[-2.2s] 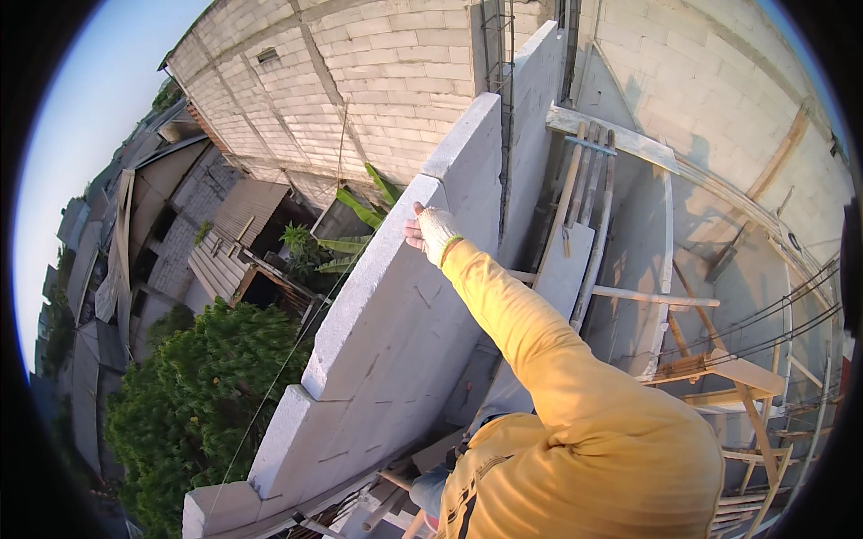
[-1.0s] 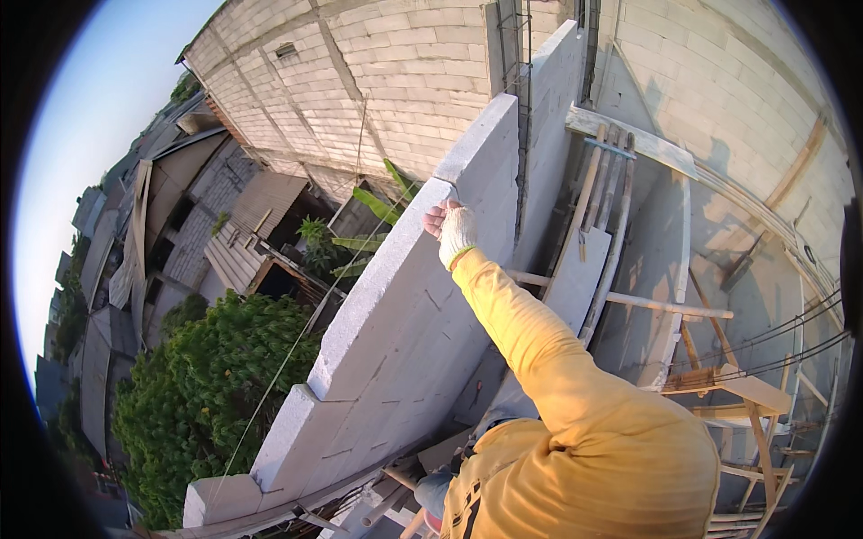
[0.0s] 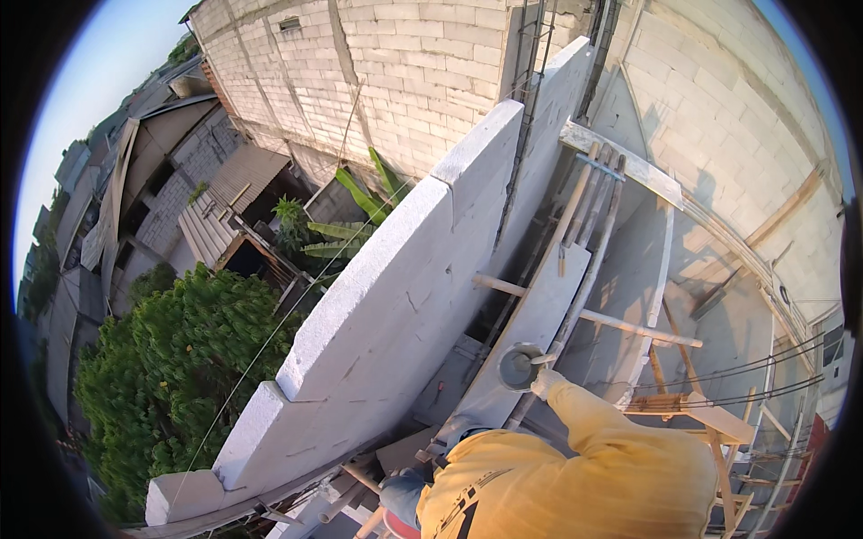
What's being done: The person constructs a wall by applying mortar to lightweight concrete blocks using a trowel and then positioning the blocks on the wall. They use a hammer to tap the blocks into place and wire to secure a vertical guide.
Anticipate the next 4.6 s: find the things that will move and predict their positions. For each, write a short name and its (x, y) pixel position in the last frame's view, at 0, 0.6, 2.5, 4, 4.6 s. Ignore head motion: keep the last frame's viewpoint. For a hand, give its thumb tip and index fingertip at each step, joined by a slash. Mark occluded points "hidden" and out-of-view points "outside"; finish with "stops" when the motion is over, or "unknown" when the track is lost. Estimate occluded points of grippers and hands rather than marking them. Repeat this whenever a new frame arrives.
left hand: (314, 518)/(314, 512) (347, 524)/(347, 522) (412, 452)/(413, 448) (438, 390)/(439, 387) (480, 313)/(482, 312)
right hand: (537, 387)/(542, 388) (538, 378)/(541, 376) (625, 361)/(620, 362) (619, 287)/(616, 291) (657, 264)/(653, 263)

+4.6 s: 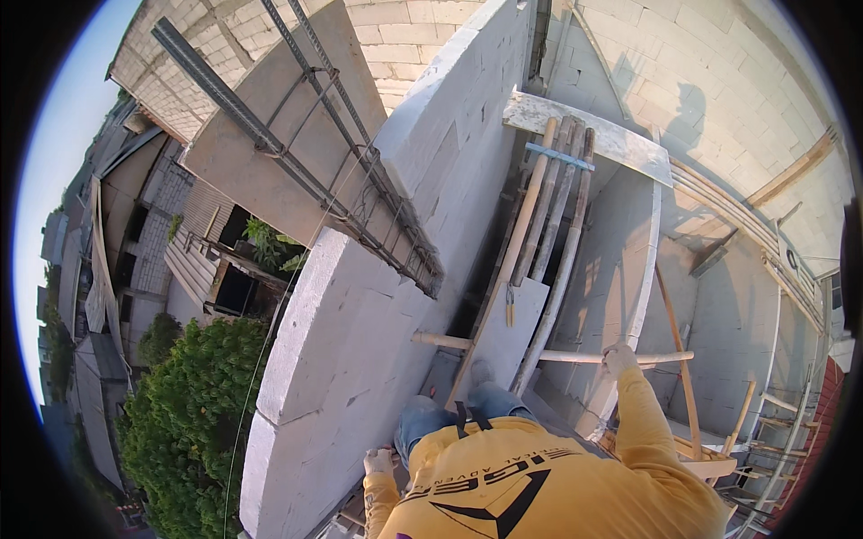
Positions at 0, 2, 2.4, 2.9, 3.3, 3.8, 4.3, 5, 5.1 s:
steel rebar column cage: (330, 168) (316, 145) (318, 150) (311, 117) (314, 115) (311, 121) (307, 128) (312, 119) (309, 116)
left hand: (384, 447)/(387, 444) (463, 393)/(464, 391) (310, 272)/(306, 275) outside/(146, 18) (126, 9)/(172, 6) (120, 22)/(159, 24) outside/(166, 12) outside/(170, 23) outside/(174, 20)
right hand: (611, 355)/(606, 352) (317, 54)/(323, 40) (323, 59)/(319, 47) outside outside outside outside outside outside

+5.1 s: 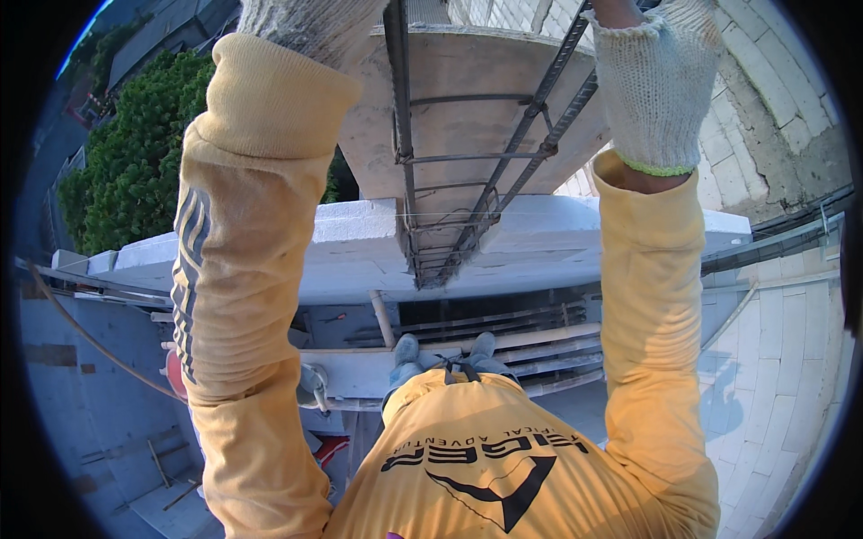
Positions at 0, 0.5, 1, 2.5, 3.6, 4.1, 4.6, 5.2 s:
grey mortar bucket: (311, 383) (311, 383) (311, 383) (311, 383) (307, 383) (233, 369) (144, 367) (128, 355)
wooden-handled trowel: (318, 395) (318, 395) (318, 395) (318, 395) (318, 395) (255, 387) (162, 366) (142, 363)
steel rebar column cage: (469, 158) (453, 165) stops
right hand: outside (633, 232)/(660, 206) (549, 331)/(548, 321) (312, 314)/(311, 305) (293, 384)/(298, 379) (226, 389)/(231, 381) (107, 367)/(106, 364) (98, 335)/(97, 326)

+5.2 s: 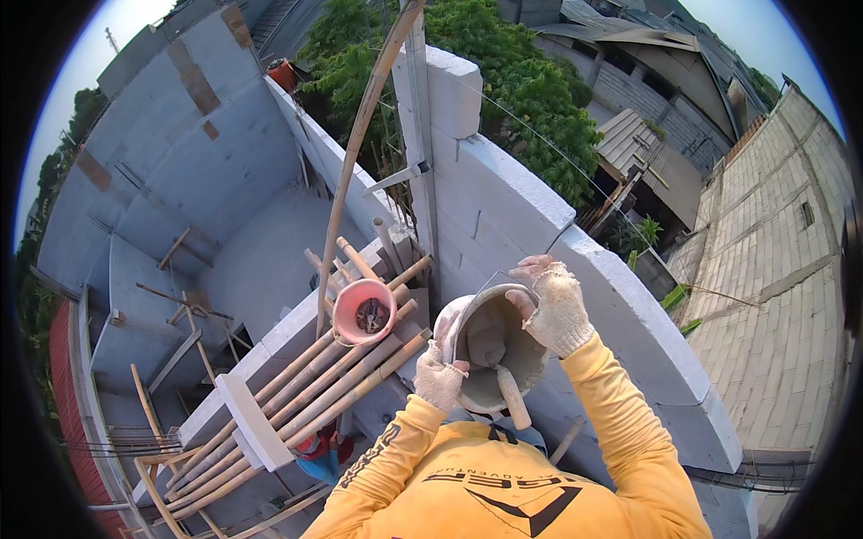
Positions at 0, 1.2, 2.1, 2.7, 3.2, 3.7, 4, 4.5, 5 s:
grey mortar bucket: (494, 348) (528, 313) (500, 264) (433, 297) (405, 303) (432, 301) (443, 310) (458, 309) (464, 316)
wooden-handled trowel: (502, 375) (531, 354) (547, 253) (516, 160) (568, 209) (591, 236) (631, 277) (658, 325) (578, 317)
left hand: (465, 367)/(454, 335) (503, 330)/(503, 292) (462, 270)/(461, 245) (395, 307)/(393, 286) (366, 307)/(361, 287) (395, 301)/(393, 274) (406, 310)/(406, 282) (419, 299)/(422, 278) (427, 306)/(429, 284)
right hand: (512, 293)/(518, 278) (537, 364)/(553, 366) (562, 262)/(559, 283) (528, 179)/(545, 179) (581, 242)/(596, 234) (596, 269)/(605, 268) (626, 324)/(639, 308) (628, 368)/(659, 346) (555, 358)/(579, 341)

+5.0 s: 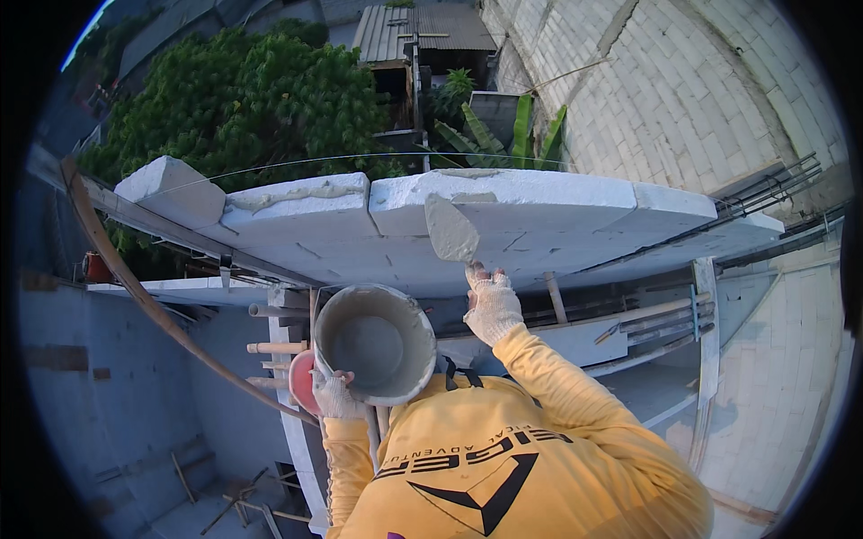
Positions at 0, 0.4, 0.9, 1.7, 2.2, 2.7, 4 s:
grey mortar bucket: (374, 344) (395, 325) (413, 309) (417, 324) (436, 325) (474, 312) (364, 340)
wooden-handled trowel: (460, 243) (438, 313) (431, 329) (537, 190) (526, 213) (502, 296) (291, 178)
left hand: (343, 371)/(325, 352) (368, 349)/(351, 321) (379, 340)/(364, 308) (386, 350)/(364, 327) (405, 356)/(381, 335) (448, 338)/(427, 311) (344, 370)/(325, 351)
right hand: (475, 300)/(479, 266) (473, 345)/(473, 325) (462, 337)/(470, 348) (575, 223)/(574, 201) (551, 261)/(553, 236) (540, 324)/(534, 306) (323, 197)/(329, 179)

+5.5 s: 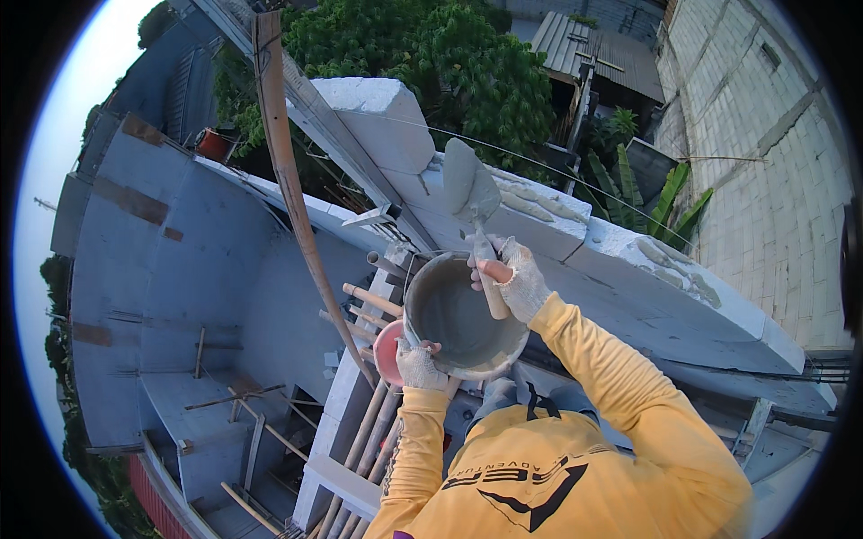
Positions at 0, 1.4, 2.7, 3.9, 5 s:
grey mortar bucket: (464, 315) (418, 389) (457, 367) (502, 375) (498, 378)
wooden-handled trowel: (476, 209) (407, 155) (484, 361) (521, 393) (501, 391)
left hand: (428, 343)/(416, 318) (393, 420)/(381, 409) (450, 384)/(434, 367) (520, 490)/(507, 491) (562, 515)/(558, 511)
right hand: (483, 260)/(473, 244) (367, 210)/(392, 198) (512, 379)/(513, 368) (519, 376)/(520, 369) (519, 367)/(515, 360)

